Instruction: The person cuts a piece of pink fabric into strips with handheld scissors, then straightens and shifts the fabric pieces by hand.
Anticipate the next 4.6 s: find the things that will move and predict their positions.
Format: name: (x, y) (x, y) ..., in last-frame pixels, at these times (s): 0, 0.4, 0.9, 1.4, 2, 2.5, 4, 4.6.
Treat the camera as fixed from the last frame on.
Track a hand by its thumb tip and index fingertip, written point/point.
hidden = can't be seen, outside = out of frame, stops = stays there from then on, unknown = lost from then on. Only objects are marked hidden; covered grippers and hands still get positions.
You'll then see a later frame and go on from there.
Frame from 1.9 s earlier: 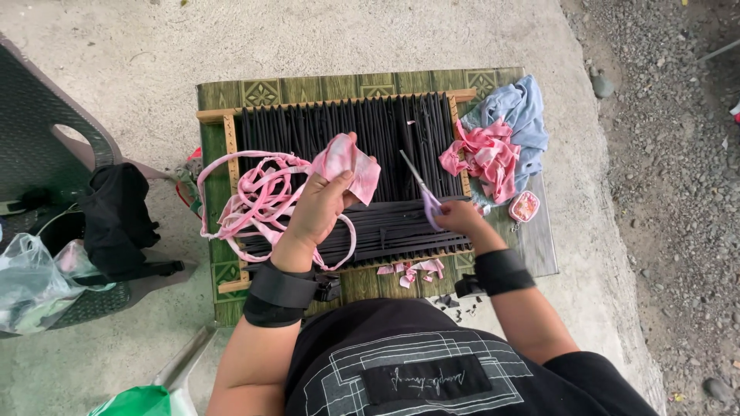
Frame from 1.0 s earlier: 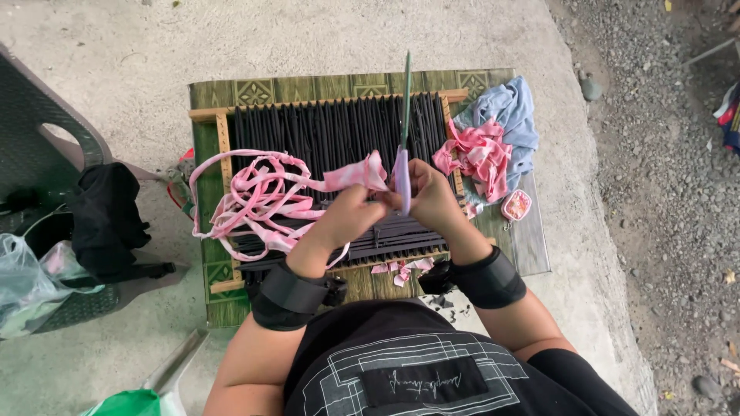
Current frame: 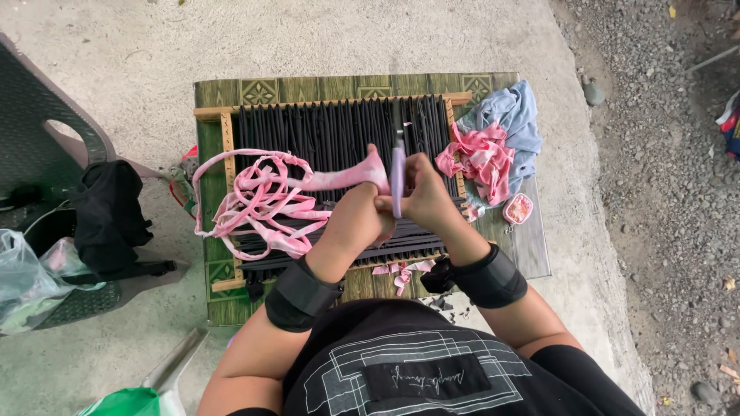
purple-handled scissors: (399, 150) (430, 125) (414, 146) (405, 166) (463, 137) (437, 137) (402, 113) (389, 209)
long pink fabric strip with wide end: (353, 176) (365, 175) (368, 175) (349, 159) (365, 155) (350, 167) (335, 138) (317, 125)
left hand: (394, 213)/(388, 214) (384, 215)/(386, 211) (377, 196)/(375, 171) (373, 197)/(349, 136) (383, 183)/(394, 158) (371, 170)/(391, 171) (348, 141)/(355, 133) (332, 128)/(330, 99)
right hand: (377, 202)/(398, 169) (402, 175)/(406, 160) (389, 204)/(396, 167) (402, 218)/(401, 192) (419, 181)/(431, 163) (409, 185)/(418, 163) (390, 152)/(400, 145) (402, 248)/(389, 230)

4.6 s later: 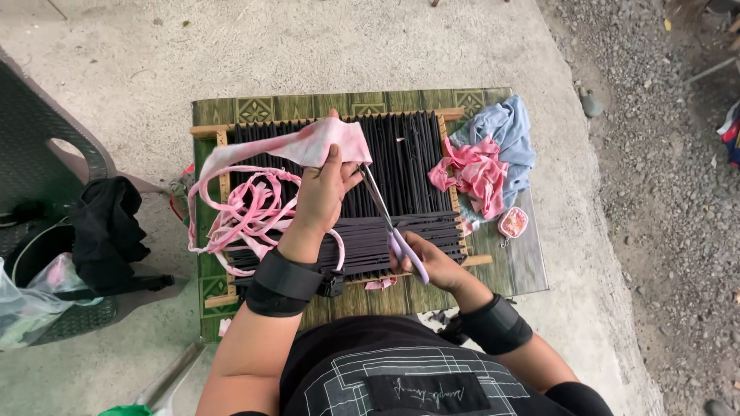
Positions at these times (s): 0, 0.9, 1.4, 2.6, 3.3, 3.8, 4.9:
long pink fabric strip with wide end: (318, 143) (297, 156) (299, 159) (310, 148) (315, 153) (316, 155) (306, 154)
left hand: (333, 146)/(331, 118) (308, 158)/(301, 125) (311, 161)/(301, 127) (348, 156)/(292, 118) (362, 164)/(300, 115) (360, 164)/(293, 125) (366, 183)/(337, 123)
right hand: (402, 263)/(390, 245) (408, 256)/(388, 253) (408, 253)/(387, 250) (398, 252)/(389, 242) (393, 253)/(388, 246) (404, 253)/(386, 240) (400, 259)/(403, 252)

